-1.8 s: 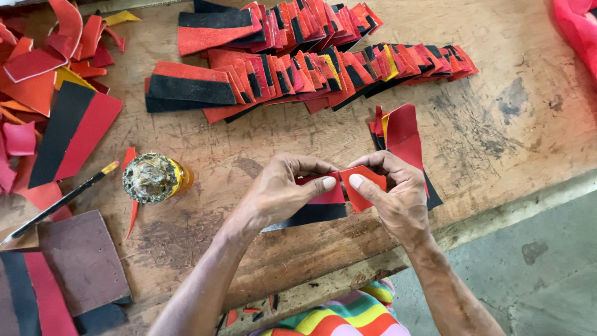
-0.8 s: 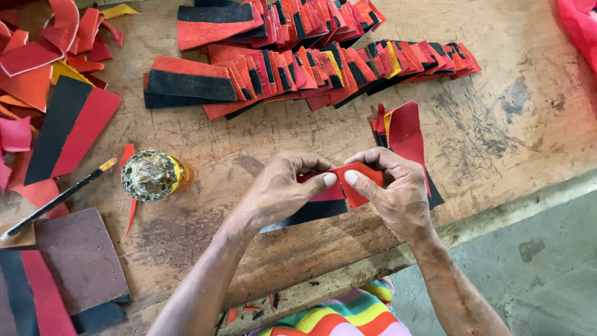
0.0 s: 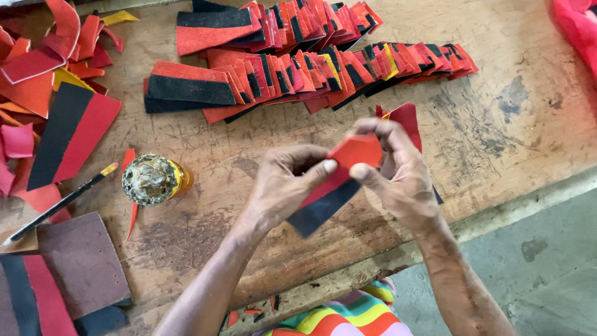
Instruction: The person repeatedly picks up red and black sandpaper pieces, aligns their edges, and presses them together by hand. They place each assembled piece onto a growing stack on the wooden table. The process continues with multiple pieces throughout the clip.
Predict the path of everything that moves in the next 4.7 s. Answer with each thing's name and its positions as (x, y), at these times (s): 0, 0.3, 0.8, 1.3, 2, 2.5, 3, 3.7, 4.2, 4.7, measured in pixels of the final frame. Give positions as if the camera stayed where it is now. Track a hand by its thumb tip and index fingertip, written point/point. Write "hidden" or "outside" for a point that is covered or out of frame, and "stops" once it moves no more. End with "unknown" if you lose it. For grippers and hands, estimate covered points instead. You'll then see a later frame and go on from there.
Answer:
crimson and black sandpaper strip: (322, 198) (356, 194) (361, 195) (361, 189) (360, 187) (356, 187) (358, 190) (356, 191) stops
small orange sandpaper piece: (357, 152) (330, 140) (319, 167) (318, 168) (318, 166) (317, 170) (318, 173) stops
left hand: (332, 169)/(335, 160) (327, 168)/(319, 141) (333, 185)/(331, 159) (327, 162)/(328, 152) (331, 178)/(327, 149) (328, 168)/(325, 153) (331, 169)/(326, 156) stops
right hand: (351, 167)/(362, 134) (355, 172)/(348, 161) (350, 176)/(347, 165) (350, 169)/(349, 162) (337, 185)/(350, 172) (347, 173)/(344, 164) (349, 175)/(349, 172) (349, 176)/(351, 176) (347, 177)/(353, 180) (341, 182)/(347, 173)

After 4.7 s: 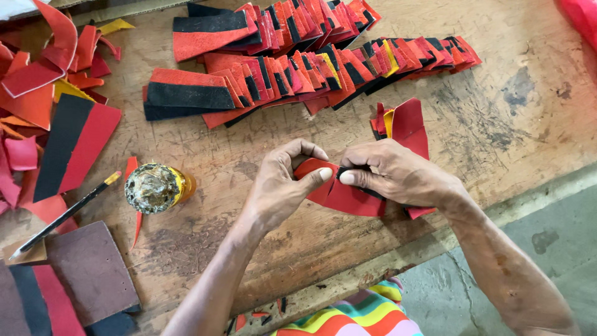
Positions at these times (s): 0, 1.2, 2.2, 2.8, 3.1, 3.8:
crimson and black sandpaper strip: (358, 195) (357, 197) (365, 192) (363, 205) (361, 203) (358, 209)
small orange sandpaper piece: (316, 178) (315, 179) (318, 165) (319, 167) (319, 170) (315, 166)
right hand: (341, 183)/(347, 174) (340, 189)/(345, 176) (340, 177)/(349, 174) (338, 180)/(338, 175) (344, 180)/(342, 184) (337, 189)/(332, 185)

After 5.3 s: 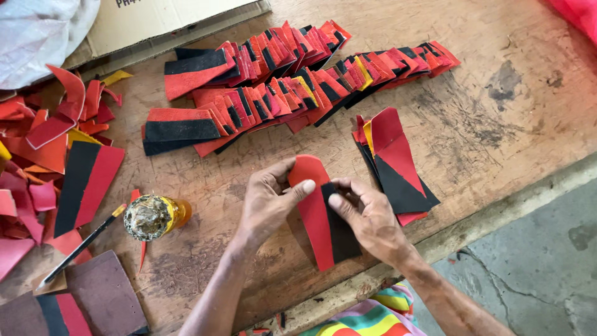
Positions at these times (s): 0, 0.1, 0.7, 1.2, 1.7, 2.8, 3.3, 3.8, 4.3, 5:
crimson and black sandpaper strip: (328, 226) (335, 230) (399, 169) (403, 156) stops
small orange sandpaper piece: (308, 171) (314, 180) (383, 118) (391, 119) stops
orange and black sandpaper strip: hidden hidden hidden hidden hidden hidden hidden (389, 50) (319, 191) (320, 202)
small orange sandpaper piece: hidden hidden hidden hidden (342, 20) (335, 16) (334, 7) (352, 24) (326, 213) (370, 203)
left hand: (313, 186)/(308, 162) (320, 193)/(318, 167) (349, 209)/(358, 170) (346, 65)/(349, 42) (346, 34)/(336, 35) (335, 33)/(341, 19) (331, 25)/(346, 3) (307, 7)/outside (317, 192)/(325, 172) (324, 198)/(331, 186)
right hand: (332, 200)/(330, 187) (333, 192)/(330, 192) (388, 144)/(411, 109) (389, 45)/(400, 19) (347, 36)/(339, 23) (347, 30)/(341, 17) (349, 30)/(342, 16) (428, 63)/(426, 56) (344, 229)/(318, 199) (368, 197)/(365, 184)

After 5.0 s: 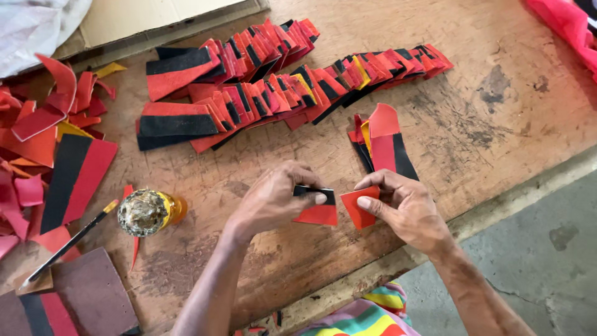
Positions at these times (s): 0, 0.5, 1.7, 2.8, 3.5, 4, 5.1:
orange and black sandpaper strip: (311, 205) (304, 207) (304, 210) (304, 210) (303, 208) (353, 191) (358, 195)
small orange sandpaper piece: (361, 206) (353, 198) (350, 198) (349, 198) (345, 185) (310, 164) (314, 171)
left hand: (315, 201)/(322, 189) (322, 196)/(329, 188) (324, 197)/(329, 191) (322, 199)/(328, 191) (319, 188)/(324, 180) (320, 178)/(313, 161) (324, 184)/(308, 161)
right hand: (359, 201)/(356, 188) (345, 192)/(344, 183) (339, 191)/(339, 184) (340, 193)/(338, 182) (332, 181)/(334, 170) (344, 182)/(343, 171) (340, 186)/(346, 180)

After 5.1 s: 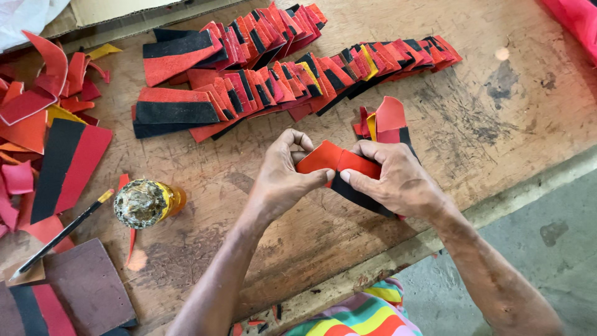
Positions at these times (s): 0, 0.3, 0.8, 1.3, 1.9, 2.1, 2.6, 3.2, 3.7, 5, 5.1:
small orange sandpaper piece: (319, 160) (321, 158) (319, 165) (319, 169) (320, 174) (319, 174) (318, 176) (317, 173) (317, 167) (319, 156) (319, 154)
left hand: (329, 174)/(312, 149) (333, 170)/(316, 147) (329, 169)/(326, 145) (326, 163)/(324, 149) (328, 165)/(321, 152) (328, 167)/(316, 150) (329, 169)/(311, 152) (324, 166)/(312, 145) (325, 168)/(316, 142) (329, 163)/(327, 131) (329, 164)/(325, 131)
right hand: (346, 175)/(351, 170) (345, 173)/(338, 168) (344, 174)/(350, 168) (343, 172)/(343, 164) (343, 174)/(343, 164) (341, 174)/(338, 161) (339, 176)/(348, 173) (335, 177)/(333, 165) (336, 172)/(346, 170) (343, 173)/(347, 166) (345, 171)/(343, 164)

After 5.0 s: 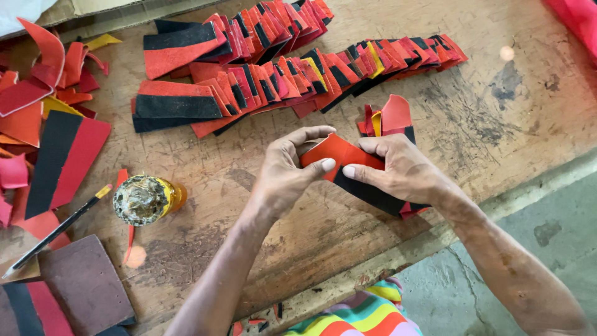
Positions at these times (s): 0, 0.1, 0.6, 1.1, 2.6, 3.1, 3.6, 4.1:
crimson and black sandpaper strip: (401, 132) (401, 132) (401, 132) (401, 132) (401, 132) (401, 132) (401, 132) (403, 173)
orange and black sandpaper strip: (370, 182) (372, 182) (371, 186) (367, 189) (356, 201) (337, 207) (459, 177) (402, 168)
small orange sandpaper piece: (323, 154) (323, 152) (326, 153) (322, 158) (336, 148) (334, 146) (462, 102) (390, 118)
left hand: (334, 162)/(332, 129) (333, 162)/(330, 129) (334, 157)/(331, 130) (338, 168)/(335, 138) (339, 168)/(333, 138) (332, 166)/(331, 140) (344, 159)/(338, 138) (387, 209)/(374, 139)
right hand: (348, 171)/(351, 164) (350, 170)/(347, 162) (348, 172)/(343, 161) (344, 172)/(351, 166) (346, 162)/(347, 151) (353, 155)/(343, 155) (476, 130)/(474, 97) (392, 157)/(414, 115)

